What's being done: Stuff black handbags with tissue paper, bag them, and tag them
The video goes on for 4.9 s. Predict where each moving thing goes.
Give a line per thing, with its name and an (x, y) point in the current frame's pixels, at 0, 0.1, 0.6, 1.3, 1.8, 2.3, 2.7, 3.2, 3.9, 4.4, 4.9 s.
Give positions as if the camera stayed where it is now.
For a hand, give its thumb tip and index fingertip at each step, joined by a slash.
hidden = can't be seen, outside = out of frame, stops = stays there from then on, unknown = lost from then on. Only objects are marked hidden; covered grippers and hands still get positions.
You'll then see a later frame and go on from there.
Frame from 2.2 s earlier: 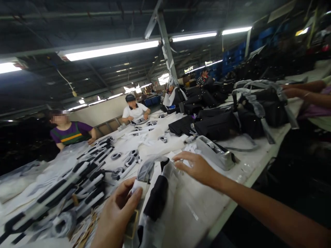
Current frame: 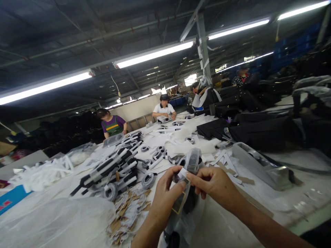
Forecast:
black handbag with wrapped coiled strap: (185, 203) (187, 204) (189, 205) (178, 213) (192, 207) (204, 201) stops
brown hang tag with string: hidden hidden hidden hidden (124, 202) (129, 187) (146, 166) (194, 158) (233, 186) (233, 202) (228, 201)
left hand: (185, 180)/(183, 170) (188, 178)/(185, 171) (184, 173)/(185, 174) (165, 190)/(161, 176) (126, 200)/(124, 199) (125, 179)/(124, 180) (139, 150)/(143, 154) (171, 144)/(172, 146) (208, 199)/(206, 198) (200, 204)/(199, 212) (204, 208)/(204, 202)
right hand: (185, 177)/(195, 189) (187, 177)/(195, 190) (201, 175)/(197, 170) (177, 163)/(184, 143) unknown

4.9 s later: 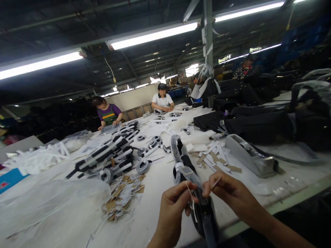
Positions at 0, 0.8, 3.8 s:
black handbag with wrapped coiled strap: (199, 203) (199, 205) (135, 134)
brown hang tag with string: (215, 185) hidden (140, 167)
left hand: (192, 190)/(193, 185) (200, 188)/(196, 183) (77, 170)/(92, 172)
right hand: (211, 186)/(209, 193) (200, 193)/(183, 167) (136, 126)/(135, 134)

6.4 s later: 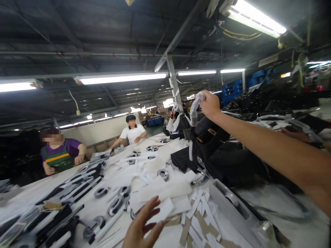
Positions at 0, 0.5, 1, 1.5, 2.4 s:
black handbag with gold clasp: (208, 138) outside outside outside outside
left hand: (161, 219)/(157, 199) outside unknown
right hand: (201, 99)/(197, 99) (151, 190)/(150, 188) (159, 212)/(158, 192) outside outside

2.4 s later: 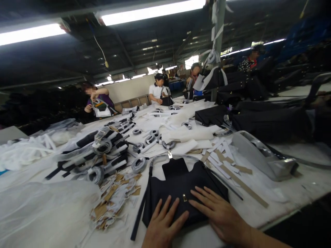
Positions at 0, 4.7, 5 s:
black handbag with gold clasp: (184, 193) (174, 192) (174, 192)
white tissue paper sheet: hidden (188, 166) (184, 185)
left hand: (174, 225)/(189, 213) (186, 217)/(196, 209) (190, 231)/(193, 207)
right hand: (210, 215)/(189, 202) (194, 186)/(185, 180) (201, 203)/(181, 199)

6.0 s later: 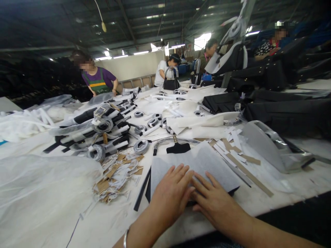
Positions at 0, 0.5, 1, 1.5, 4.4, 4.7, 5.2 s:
black handbag with gold clasp: (185, 176) (185, 176) (185, 176) (185, 176) (180, 162) (184, 168) (186, 175)
white tissue paper sheet: (190, 172) (187, 175) (188, 178) (188, 179) (183, 173) (189, 177) (195, 184)
left hand: (191, 191)/(194, 176) (188, 193)/(182, 172) (188, 197)/(184, 178) (189, 198)/(186, 180) unknown
right hand: (192, 204)/(185, 190) (194, 180)/(184, 174) (195, 185)/(189, 183) (199, 185)/(188, 181) (192, 155)/(187, 159) (178, 143)/(178, 144) (191, 167)/(180, 168)

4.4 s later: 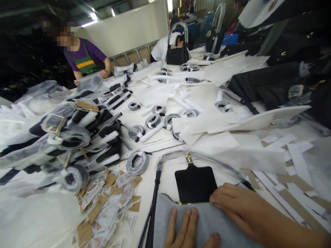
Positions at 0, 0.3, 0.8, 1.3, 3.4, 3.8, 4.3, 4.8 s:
black handbag with gold clasp: (199, 217) (207, 226) outside outside (210, 230) stops
white tissue paper sheet: (202, 224) (213, 230) outside stops
white foam strip: (243, 121) (243, 121) (243, 121) (243, 121) (223, 129) (216, 235) (202, 233) (205, 247)
right hand: (220, 200)/(211, 204) (192, 168)/(192, 166) outside/(203, 246) outside (266, 129)/(257, 121) outside outside outside

